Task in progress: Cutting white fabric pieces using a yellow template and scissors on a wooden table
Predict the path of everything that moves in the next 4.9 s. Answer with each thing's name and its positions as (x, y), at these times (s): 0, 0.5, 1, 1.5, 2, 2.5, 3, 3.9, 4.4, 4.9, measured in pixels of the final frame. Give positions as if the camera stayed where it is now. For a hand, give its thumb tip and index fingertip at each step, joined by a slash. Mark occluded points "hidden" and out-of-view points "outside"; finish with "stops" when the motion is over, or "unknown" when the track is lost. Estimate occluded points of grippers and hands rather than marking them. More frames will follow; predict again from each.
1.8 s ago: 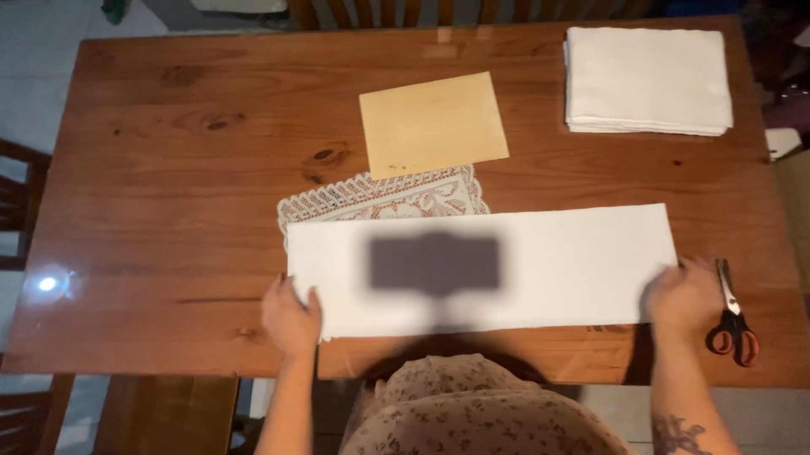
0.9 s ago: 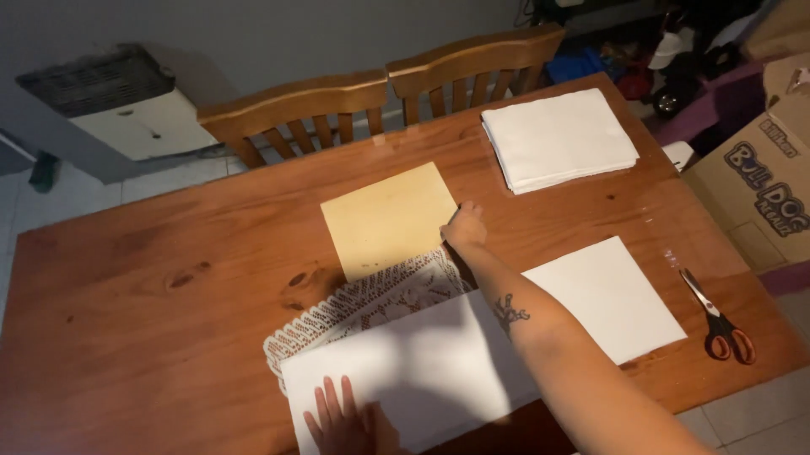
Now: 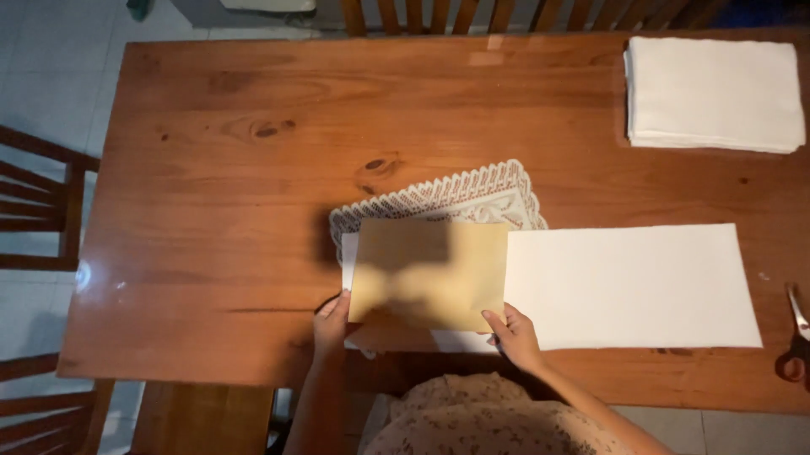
yellow template sheet: (429, 274) (418, 285) (419, 285) (420, 286) (419, 283) (412, 285) stops
black and red scissors: (801, 336) (801, 336) (801, 336) (801, 336) (801, 336) (801, 336) (801, 336) (534, 408) (512, 399) (503, 389)
left hand: (347, 292)/(357, 293) (347, 302)/(341, 300) (346, 302)/(343, 301) (345, 302)/(343, 303) (344, 303)/(343, 303) (343, 305)/(340, 315) (452, 296)/(454, 289) (488, 312)/(484, 279) stops
right hand: (487, 313)/(482, 309) (474, 323)/(477, 324) (476, 328)/(480, 327) (489, 313)/(496, 328) (493, 317)/(499, 328) (750, 336)/(766, 330) (801, 362)/outside (527, 428)/(527, 443) (498, 414)/(503, 434) (490, 407)/(500, 423)

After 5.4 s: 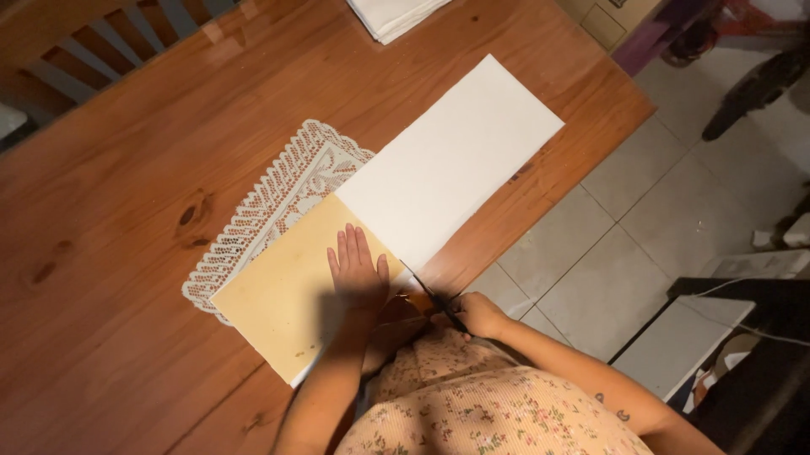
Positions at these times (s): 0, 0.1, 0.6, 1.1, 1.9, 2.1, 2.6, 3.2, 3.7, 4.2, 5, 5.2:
black and red scissors: (434, 298) (434, 299) (435, 288) (431, 286) (422, 279) (424, 282) (421, 278) (417, 275) (414, 269) (408, 264) (404, 257) (400, 254)
right hand: (451, 318)/(451, 324) (448, 318)/(445, 321) (425, 312)/(448, 317) (427, 309)/(441, 315) (427, 305)/(433, 308) (431, 306)/(434, 308) (424, 302)/(428, 306) (421, 296)/(425, 299) (412, 287)/(420, 292) (406, 281)/(414, 288) (404, 273)/(410, 282) (397, 271)/(406, 280)

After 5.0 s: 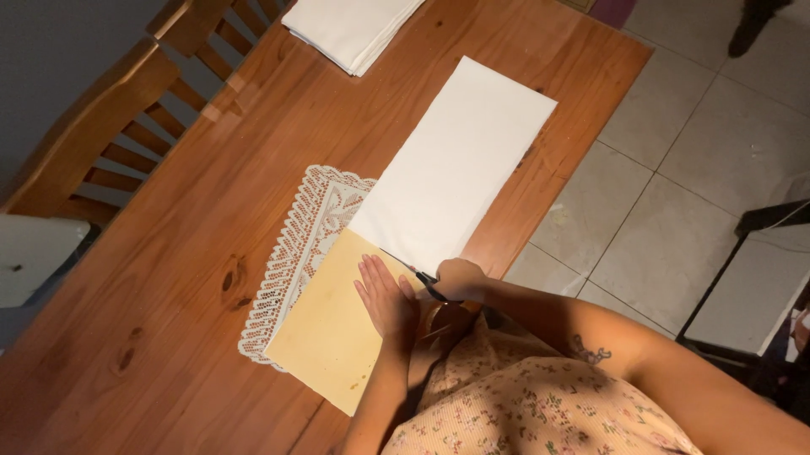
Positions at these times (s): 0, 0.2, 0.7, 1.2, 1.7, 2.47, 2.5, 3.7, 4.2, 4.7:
black and red scissors: (421, 277) (416, 275) (415, 274) (408, 271) (404, 269) (394, 265) (395, 264) (374, 246) (369, 242) (367, 241)
left hand: (403, 280)/(374, 258) (404, 281)/(371, 259) (403, 280)/(370, 260) (403, 280)/(371, 260) (422, 290)/(386, 266) (459, 310)/(428, 288) (460, 309)/(427, 286) (459, 309)/(437, 274) stops
right hand: (427, 291)/(437, 297) (420, 290)/(431, 296) (419, 291)/(431, 296) (410, 287)/(427, 293) (408, 285)/(420, 291) (398, 276)/(413, 285) (398, 276)/(412, 285) (360, 268)/(397, 267) (364, 261)/(392, 265) (357, 261)/(390, 262)

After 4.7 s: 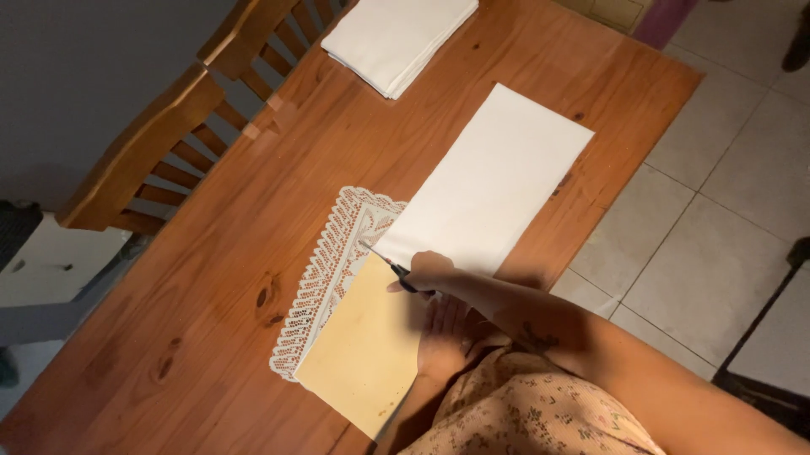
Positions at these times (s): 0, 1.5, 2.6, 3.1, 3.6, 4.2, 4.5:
yellow template sheet: (371, 341) (363, 365) (335, 398) (330, 399) (455, 219) (459, 226) (458, 227)
black and red scissors: (397, 269) (588, 89) stops
small white fabric rectangle: hidden (369, 370) (341, 400) (335, 403) (331, 406) (338, 387) (338, 387)
left hand: (484, 344)/(463, 303) (328, 411)/(320, 419) (339, 421)/(303, 420) (338, 418)/(298, 421) (396, 338)/(370, 331) (429, 280)/(403, 265) (434, 283)/(408, 265)
right hand: (387, 289)/(419, 292) (606, 98)/(620, 91) (381, 360)/(381, 347) (374, 365)/(390, 358) (509, 178)/(509, 179) (511, 180)/(512, 181) (514, 181)/(517, 185)

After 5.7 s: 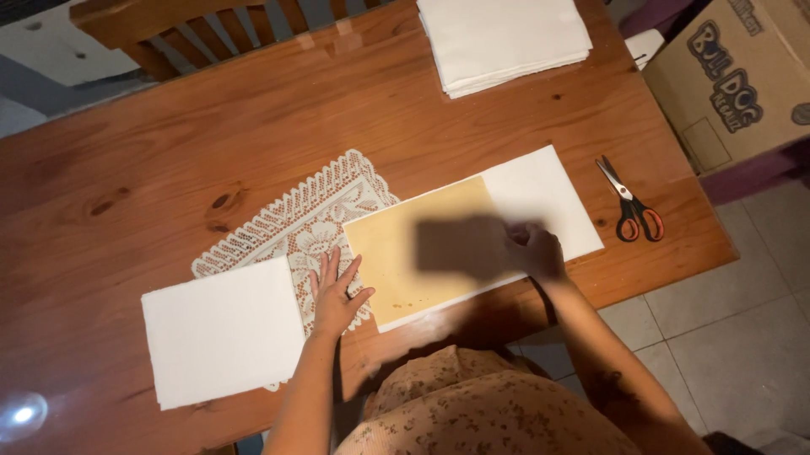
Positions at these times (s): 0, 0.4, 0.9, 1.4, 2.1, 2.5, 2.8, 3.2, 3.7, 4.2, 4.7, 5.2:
black and red scissors: (628, 201) (628, 201) (628, 201) (624, 202) (618, 242) (553, 333) (541, 330) (537, 309) (531, 304) (539, 300) (532, 298) (533, 291)
left hand: (374, 290)/(359, 256) (375, 290)/(360, 256) (374, 291)/(359, 256) (366, 281)/(339, 247) (493, 262)/(488, 236) (507, 272)/(509, 252) (507, 279)/(512, 259) stops
right hand: (501, 239)/(512, 232) (507, 242)/(513, 232) (505, 242)/(512, 237) (627, 226)/(633, 215) (613, 280)/(622, 261) (554, 349)/(554, 362) (536, 340)/(545, 352) (529, 321)/(547, 336) (534, 322)/(546, 337) (549, 310)/(550, 327) (536, 315)/(545, 333) (529, 300)/(533, 312)

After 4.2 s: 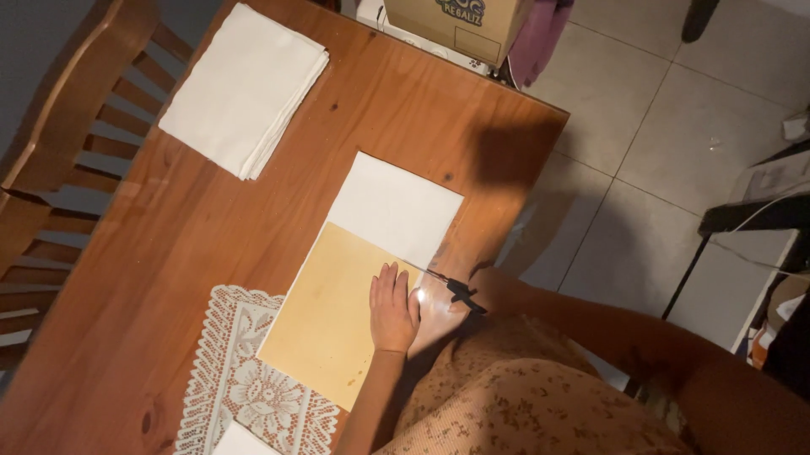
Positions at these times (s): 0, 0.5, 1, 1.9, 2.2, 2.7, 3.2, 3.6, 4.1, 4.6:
black and red scissors: (454, 286) (449, 286) (441, 283) (434, 281) (430, 280) (427, 278) (422, 277) (413, 277) (404, 274) (402, 275)
left hand: (417, 292)/(406, 273) (419, 292)/(405, 273) (419, 292)/(402, 272) (418, 293)/(399, 272) (419, 294)/(399, 273) (419, 296)/(399, 274) (417, 296)/(397, 274) (417, 296)/(396, 276) (419, 296)/(396, 277) (435, 307)/(420, 281)
right hand: (461, 294)/(471, 308) (456, 305)/(476, 312) (435, 305)/(452, 305) (450, 308)/(455, 305) (434, 302)/(441, 299) (422, 292)/(438, 291) (421, 289)/(430, 288) (418, 294)/(431, 293) (419, 294)/(430, 302) (416, 290)/(426, 304)

